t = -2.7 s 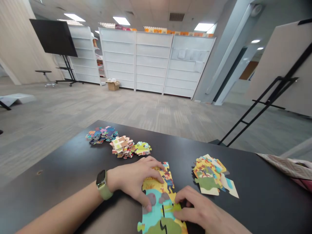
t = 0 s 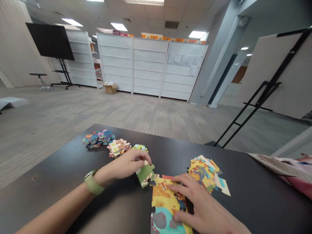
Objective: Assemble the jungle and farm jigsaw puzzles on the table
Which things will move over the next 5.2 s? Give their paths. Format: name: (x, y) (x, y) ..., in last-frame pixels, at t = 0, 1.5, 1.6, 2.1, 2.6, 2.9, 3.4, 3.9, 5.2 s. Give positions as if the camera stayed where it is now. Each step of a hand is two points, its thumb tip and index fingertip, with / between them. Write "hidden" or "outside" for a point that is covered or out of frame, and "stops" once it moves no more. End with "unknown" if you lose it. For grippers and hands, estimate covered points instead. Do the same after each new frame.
green treetop puzzle piece: (145, 174) hidden hidden (150, 178) (148, 171) (146, 167) (148, 169) (149, 172) (154, 167)
leopard tail and tree trunk puzzle piece: (196, 174) (202, 180) (203, 180) (200, 192) (163, 190) (163, 190) (153, 190) (156, 190) (156, 190)
partly assembled jungle puzzle: (167, 209) (178, 215) stops
left hand: (146, 164)/(151, 168) (154, 185)/(161, 186) (154, 184)/(161, 184) (160, 184)/(164, 182) (161, 194)/(161, 184) (164, 192)/(170, 187) (149, 188)/(154, 180) (146, 180)/(159, 171) (150, 171)/(154, 166)
right hand: (175, 218)/(167, 189) (203, 184)/(197, 169) (205, 184)/(199, 170) (196, 182)/(196, 185) (177, 188)/(181, 197) (179, 198)/(168, 185) (177, 215)/(166, 194) (178, 215)/(166, 194) (178, 222)/(166, 199)

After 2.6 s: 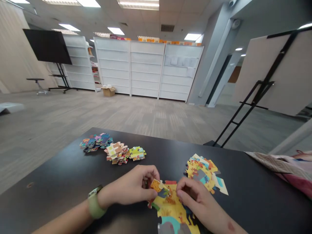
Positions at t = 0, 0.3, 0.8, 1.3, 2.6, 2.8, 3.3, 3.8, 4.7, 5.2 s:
green treetop puzzle piece: (145, 174) (144, 170) (145, 172) (147, 174) (152, 169) (152, 169) (153, 173) (153, 172) (154, 162) (154, 162)
leopard tail and tree trunk puzzle piece: (159, 192) (159, 192) (150, 193) stops
gray and turquoise hippo puzzle piece: (199, 177) (199, 177) (199, 177) (199, 177) (199, 177) (199, 177) (199, 177) (200, 182) (167, 196) (148, 212)
left hand: (158, 197)/(158, 186) (161, 194)/(167, 189) (147, 191)/(152, 183) (144, 183)/(156, 173) (148, 174)/(152, 168) (149, 178)/(154, 172) (148, 180)/(152, 180) (148, 200)/(151, 180) (167, 189)/(162, 184) (153, 201)/(158, 201)
right hand: (175, 189)/(179, 198) (177, 200)/(166, 187) (175, 217)/(164, 196) (176, 217)/(164, 196) (177, 225)/(164, 201) (177, 225)/(165, 201) (177, 226)/(165, 201) (190, 181)/(184, 174) (176, 197)/(181, 205) (176, 194)/(178, 201)

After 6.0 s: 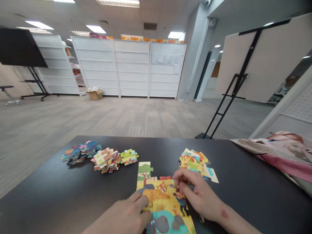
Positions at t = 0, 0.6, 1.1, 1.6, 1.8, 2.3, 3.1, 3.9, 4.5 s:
gray and turquoise hippo puzzle piece: (148, 219) (146, 201) stops
turquoise puzzle piece with red plant: (193, 176) (195, 178) (173, 220) (142, 229) (143, 232) (144, 233) (147, 231) (146, 230) (143, 229)
crocodile tail puzzle piece: hidden hidden (194, 175) (194, 175) (194, 175) (197, 177) (206, 216) (203, 226) (204, 227)
left hand: (144, 227)/(152, 225) (147, 224)/(151, 200) (164, 213)/(162, 200) (144, 224)/(149, 205) (144, 229)/(146, 209) (148, 228)/(143, 225) (147, 229)/(155, 228) outside/(155, 224) (141, 232)/(153, 219)
right hand: (183, 182)/(178, 181) (194, 186)/(192, 175) (175, 204)/(180, 207) (178, 178)/(179, 185) (196, 159)/(193, 161) (194, 172)/(194, 163) (204, 212)/(199, 201) (204, 226)/(196, 210) (203, 233)/(197, 208)

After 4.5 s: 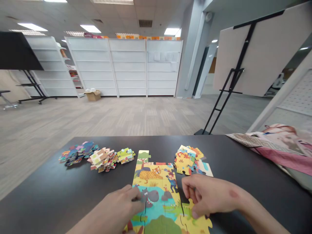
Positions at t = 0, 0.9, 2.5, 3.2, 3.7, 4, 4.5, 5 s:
turquoise puzzle piece with red plant: (137, 224) (140, 226) (137, 231) (137, 233) hidden hidden hidden hidden
crocodile tail puzzle piece: (195, 219) (194, 217) (195, 224) (195, 225) (187, 227) stops
yellow puzzle piece with grass tuft: (184, 164) (184, 164) (184, 164) (184, 164) (184, 164) (184, 165) (183, 170) (178, 203)
left hand: (135, 226)/(148, 214) (138, 222)/(142, 216) (130, 233)/(141, 216) (137, 223)/(138, 229) outside (172, 233)/(180, 216) outside/(170, 198) outside/(169, 203)
right hand: (196, 224)/(191, 201) (197, 219)/(191, 200) (193, 220)/(190, 199) (190, 224)/(189, 198) (190, 175)/(184, 174) (186, 173)/(181, 157) (190, 179)/(184, 169) (188, 221)/(180, 200)

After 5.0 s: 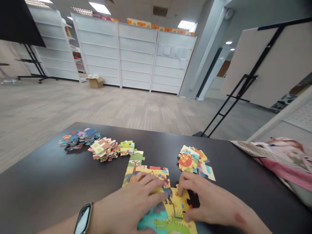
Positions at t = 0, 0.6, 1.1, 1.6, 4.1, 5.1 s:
red lion puzzle piece: (186, 163) (187, 163) (202, 164) (201, 215) (205, 219) (202, 217)
left hand: outside/(173, 203) (175, 213)/(173, 218) (170, 217)/(178, 218) (170, 218)/(178, 217) outside outside/(203, 230)
right hand: (189, 222)/(182, 200) (186, 170)/(187, 156) (207, 163)/(198, 158) (197, 201)/(186, 209) outside (199, 158)/(200, 155)

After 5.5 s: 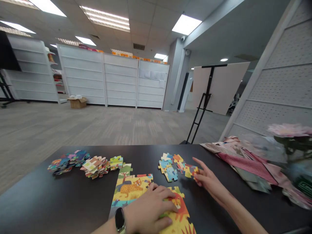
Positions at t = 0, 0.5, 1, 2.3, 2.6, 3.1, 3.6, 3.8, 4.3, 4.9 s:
lion cub puzzle piece: (191, 171) (186, 190) (186, 194) (187, 195) (184, 192) (184, 193) (188, 198) (187, 198) (190, 201) hidden
light blue puzzle piece: (171, 174) (171, 174) (170, 173) (146, 159) stops
orange puzzle piece: (178, 159) (178, 159) (178, 159) (178, 159) (178, 159) (178, 159) (178, 159) (178, 159) (177, 158) (202, 220)
left hand: (174, 227)/(181, 214) (164, 183)/(169, 173) (171, 183)/(174, 165) (165, 218)/(164, 188) (165, 215)/(164, 187) (166, 214)/(164, 186) (169, 224)/(164, 193) (168, 226)/(163, 193) (165, 226)/(164, 193) (165, 222)/(163, 193)
right hand: (194, 172)/(190, 162) (188, 184)/(188, 182) (187, 187)/(189, 189) (183, 187)/(183, 187) (183, 192)/(177, 188) (185, 192)/(180, 192) (187, 200)/(184, 202) (186, 197)/(184, 201) (175, 155)/(177, 153) (202, 212)/(199, 204)

